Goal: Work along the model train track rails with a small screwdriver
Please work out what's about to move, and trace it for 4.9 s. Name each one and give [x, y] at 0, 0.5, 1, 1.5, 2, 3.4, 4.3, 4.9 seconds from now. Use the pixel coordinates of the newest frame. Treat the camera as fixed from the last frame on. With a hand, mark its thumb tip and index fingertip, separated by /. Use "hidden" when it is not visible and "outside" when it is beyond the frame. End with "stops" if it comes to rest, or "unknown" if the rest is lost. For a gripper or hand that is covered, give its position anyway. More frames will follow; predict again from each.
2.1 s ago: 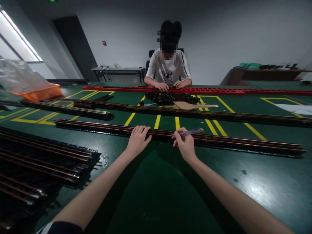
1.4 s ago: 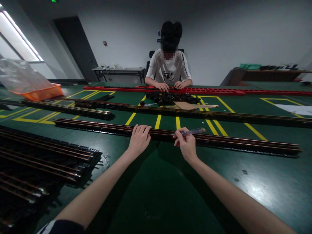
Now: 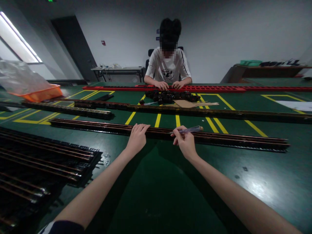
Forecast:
long black model train track with copper rails: [159, 133] [159, 134] [158, 133] [156, 133] [152, 132] [151, 132] [143, 131] [142, 131]
left hand: [142, 133]/[150, 126] [150, 134]/[150, 127] [150, 133]/[150, 127] [147, 132]/[150, 126] [142, 133]/[149, 126] [151, 133]/[150, 127] [144, 133]/[149, 126] [146, 134]/[150, 127]

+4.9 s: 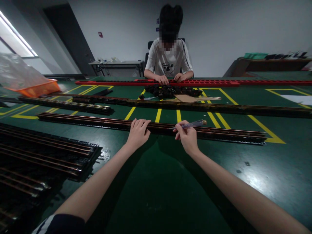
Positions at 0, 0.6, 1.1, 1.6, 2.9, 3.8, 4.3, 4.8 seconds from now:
long black model train track with copper rails: [142, 127] [142, 127] [139, 127] [134, 125] [133, 126] [130, 125] [125, 125] [125, 125]

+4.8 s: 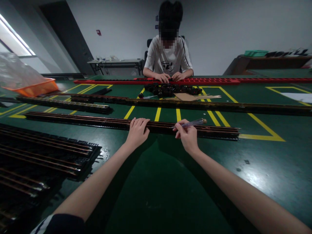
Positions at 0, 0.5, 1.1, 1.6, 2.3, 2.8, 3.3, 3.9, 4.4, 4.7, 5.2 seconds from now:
long black model train track with copper rails: [124, 124] [124, 124] [122, 124] [117, 123] [115, 123] [115, 123] [115, 123] [113, 123] [107, 123] stops

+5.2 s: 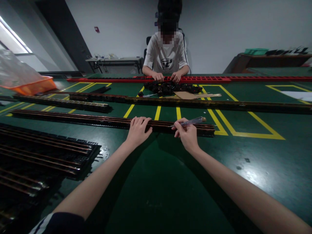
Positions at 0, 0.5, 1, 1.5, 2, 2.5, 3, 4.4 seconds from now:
long black model train track with copper rails: [106, 121] [106, 121] [103, 121] [101, 121] [98, 120] [97, 120] [97, 120] [93, 119]
left hand: [151, 127]/[150, 120] [151, 126]/[151, 120] [148, 125]/[150, 120] [146, 125]/[151, 119] [142, 125]/[149, 118] [143, 126]/[150, 119] [150, 126]/[150, 120] [141, 126]/[150, 120]

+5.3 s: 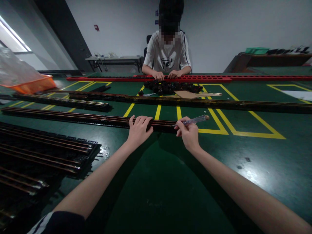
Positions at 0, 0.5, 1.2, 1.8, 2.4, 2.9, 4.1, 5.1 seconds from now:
long black model train track with copper rails: [91, 119] [88, 119] [85, 118] [85, 118] [84, 118] [82, 118] [80, 117] [77, 117]
small translucent screwdriver: [194, 121] [195, 121] [197, 121] [195, 120] [194, 120] [194, 121] [201, 121] [166, 133]
left hand: [152, 126]/[152, 119] [147, 125]/[152, 119] [143, 125]/[151, 119] [150, 126]/[151, 119] [151, 125]/[151, 119] [148, 125]/[151, 118] [146, 125]/[151, 119] [145, 125]/[148, 118]
right hand: [177, 121]/[177, 125] [178, 121]/[178, 124] [180, 120]/[179, 124] [178, 121]/[178, 124] [178, 121]/[178, 124] [178, 121]/[178, 124] [185, 120]/[184, 124] [160, 129]/[164, 126]

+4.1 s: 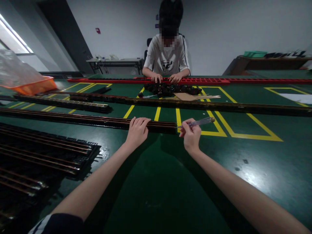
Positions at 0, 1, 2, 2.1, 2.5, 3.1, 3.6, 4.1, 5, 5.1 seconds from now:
long black model train track with copper rails: [80, 119] [77, 119] [90, 120] [91, 120] [92, 120] [94, 120] [95, 121] [108, 122] [115, 123] [120, 123]
small translucent screwdriver: [199, 123] [165, 134] [168, 130] [168, 131] [167, 132] [165, 131] [164, 130] [167, 131] [164, 131] [168, 130]
right hand: [183, 122]/[183, 126] [159, 131]/[163, 128] [174, 129]/[169, 122] [174, 130]/[168, 123] [167, 129]/[167, 125] [160, 127]/[166, 124] [160, 127]/[168, 123] [174, 132]/[169, 125] [172, 128]/[168, 124] [175, 128]/[171, 124]

